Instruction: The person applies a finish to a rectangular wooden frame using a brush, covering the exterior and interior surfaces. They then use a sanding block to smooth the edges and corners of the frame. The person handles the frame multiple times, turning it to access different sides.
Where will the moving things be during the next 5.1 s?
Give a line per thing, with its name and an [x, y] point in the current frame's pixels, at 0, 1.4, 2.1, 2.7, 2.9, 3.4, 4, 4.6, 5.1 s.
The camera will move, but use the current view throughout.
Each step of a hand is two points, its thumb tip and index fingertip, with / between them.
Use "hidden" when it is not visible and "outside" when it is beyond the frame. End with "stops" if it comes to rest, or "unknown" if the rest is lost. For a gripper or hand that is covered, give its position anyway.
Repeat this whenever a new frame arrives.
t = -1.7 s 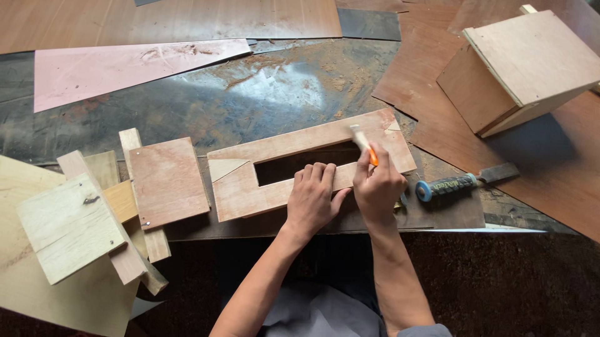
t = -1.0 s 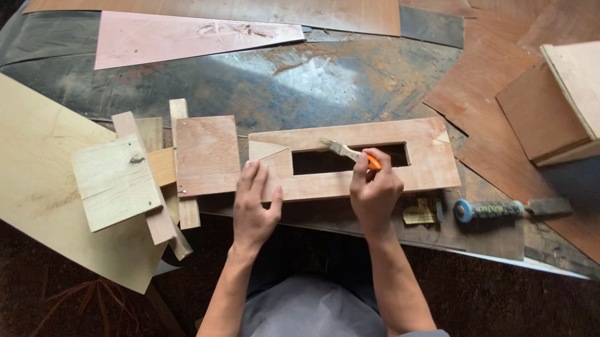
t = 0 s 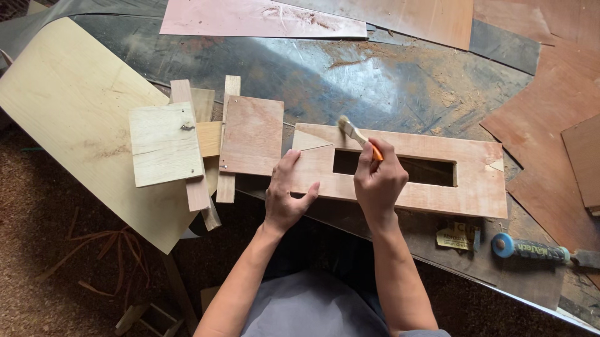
paintbrush with orange-tipped handle: [360, 138] [339, 161] [322, 175] [333, 152] [337, 165] [341, 150] [336, 149] [332, 168] [359, 137]
left hand: [318, 185]/[296, 152] [319, 207]/[258, 146] [318, 209]/[260, 144] [317, 209]/[265, 145] [316, 209]/[263, 145] [316, 212]/[263, 144] [264, 192]/[257, 141] [286, 189]/[261, 142] [298, 184]/[289, 151]
right hand: [367, 144]/[367, 142] [354, 145]/[348, 146] [346, 162]/[340, 163] [352, 143]/[345, 143] [358, 141]/[348, 147] [361, 139]/[353, 144] [347, 142]/[341, 145] [353, 143]/[344, 147] [375, 141]/[371, 142]

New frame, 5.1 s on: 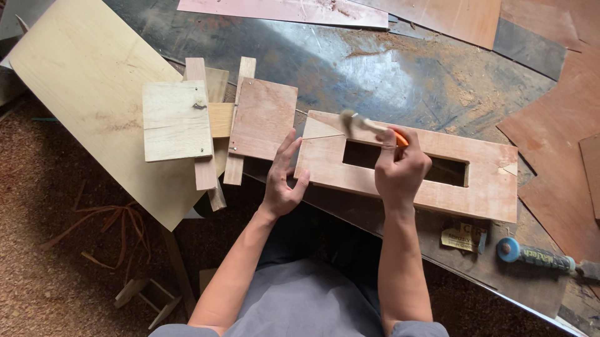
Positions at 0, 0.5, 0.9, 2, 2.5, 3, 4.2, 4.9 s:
paintbrush with orange-tipped handle: [373, 128] [378, 134] [374, 160] [393, 144] [444, 144] [466, 168] [550, 236] [526, 248]
left hand: [307, 172]/[300, 138] [308, 174]/[302, 139] [308, 172]/[301, 138] [307, 171]/[300, 137] [308, 171]/[312, 148] [309, 170]/[316, 150] stops
right hand: [389, 134]/[384, 135] [400, 133]/[390, 137] [399, 134]/[388, 142] [420, 139]/[414, 139] [452, 150]/[452, 152] [499, 177]/[490, 176] [563, 260]/[554, 256] [517, 264]/[517, 264]

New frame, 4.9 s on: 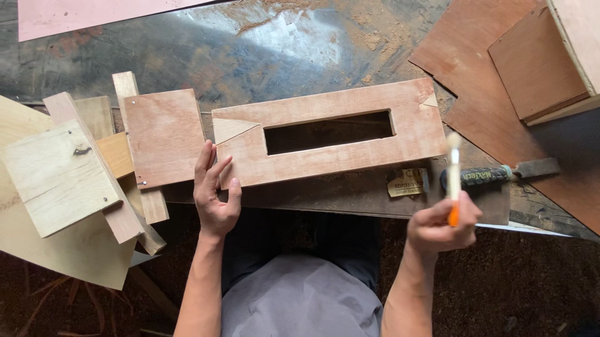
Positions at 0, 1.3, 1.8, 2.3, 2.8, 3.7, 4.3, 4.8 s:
paintbrush with orange-tipped handle: [454, 180] [268, 207] [314, 199] [384, 212] [292, 213] [450, 112] [481, 106] [403, 151]
rectangular wooden frame with slot: [329, 133] [325, 134] [329, 134] [346, 126] [329, 117] [332, 117] [327, 117] [300, 108]
left hand: [232, 180]/[231, 157] [219, 205]/[210, 153] [226, 191]/[234, 166] [238, 182]/[239, 168] [215, 178]/[220, 162] [216, 178]/[224, 163] [213, 170]/[220, 154] [203, 137]/[200, 134]
right hand: [450, 199]/[451, 197] [274, 221]/[279, 209] [336, 218]/[337, 204] [411, 251]/[411, 231] [322, 242]/[326, 223] [475, 135]/[471, 126] [506, 126]/[500, 114] [427, 166]/[423, 157]

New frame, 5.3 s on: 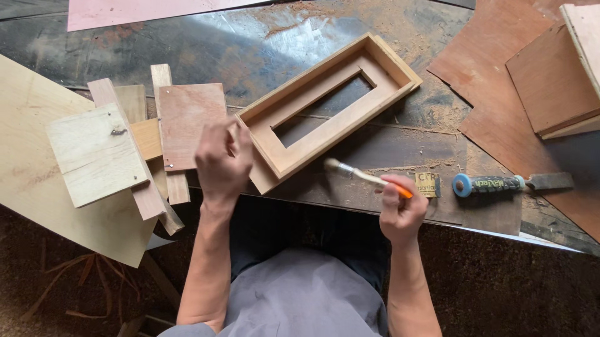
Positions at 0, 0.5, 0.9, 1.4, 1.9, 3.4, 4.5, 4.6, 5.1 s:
paintbrush with orange-tipped handle: [369, 178] [400, 159] [432, 151] [301, 146] [322, 120] [319, 149] [375, 112] [355, 135] [363, 135]
rectangular wooden frame with slot: [324, 109] [328, 107] [328, 116] [335, 122] [335, 125] [337, 124] [337, 126] stops
left hand: [243, 127]/[239, 121] [291, 172]/[286, 178] [285, 183]/[278, 188] [294, 184]/[241, 135] [292, 186]/[243, 135] [295, 189]/[251, 137] [300, 189]/[275, 175] stops
right hand: [388, 187]/[384, 177] [415, 175]/[415, 167] [446, 159]/[448, 152] [304, 144]/[302, 137] [329, 119]/[330, 113] [325, 132]/[326, 138] [372, 103]/[379, 110] [361, 118]/[359, 128] [365, 121]/[373, 135]

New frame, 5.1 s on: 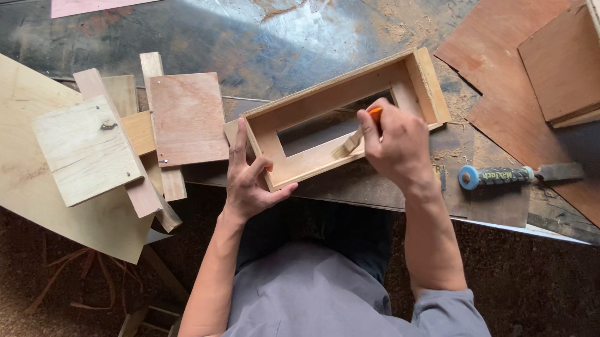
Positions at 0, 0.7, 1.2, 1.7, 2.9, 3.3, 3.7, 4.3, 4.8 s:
paintbrush with orange-tipped handle: [362, 129] [384, 117] [419, 112] [410, 108] [416, 109] [423, 102] [421, 97] [415, 84] [408, 90]
left hand: [294, 184]/[268, 171] [286, 179]/[267, 170] [281, 176]/[266, 171] stops
right hand: [364, 114]/[373, 129] [382, 110]/[392, 121] [429, 95]/[421, 104] [414, 95]/[410, 110] [445, 92]/[431, 103] [433, 101]/[428, 104] [433, 90]/[429, 91] [415, 93]/[419, 87] [410, 90]/[413, 88]

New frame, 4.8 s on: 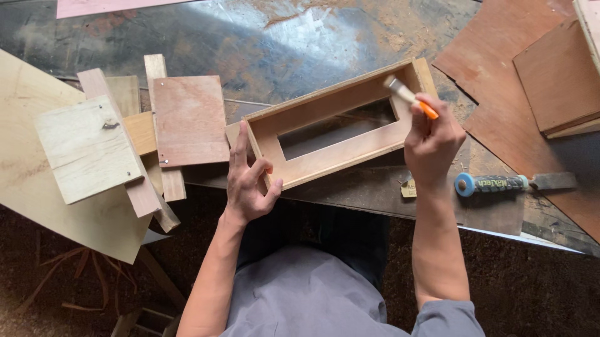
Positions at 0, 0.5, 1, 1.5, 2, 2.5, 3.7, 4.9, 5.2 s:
paintbrush with orange-tipped handle: [411, 97] [400, 104] [380, 113] [363, 117] [347, 128] [341, 120] [307, 138] [287, 140] [297, 157]
left hand: [278, 180]/[266, 177] [278, 180]/[265, 176] [277, 180]/[265, 176] [276, 181]/[264, 177] [274, 179]/[265, 177] [272, 180]/[266, 176] [269, 178]/[265, 175] [269, 182]/[242, 135] [272, 179]/[243, 135]
right hand: [413, 97]/[416, 95] [413, 104]/[409, 99] [392, 111]/[391, 105] [379, 117]/[372, 109] [363, 128]/[357, 119] [348, 129]/[346, 118] [314, 139]/[312, 130] [297, 139]/[290, 132] [302, 140]/[297, 144]

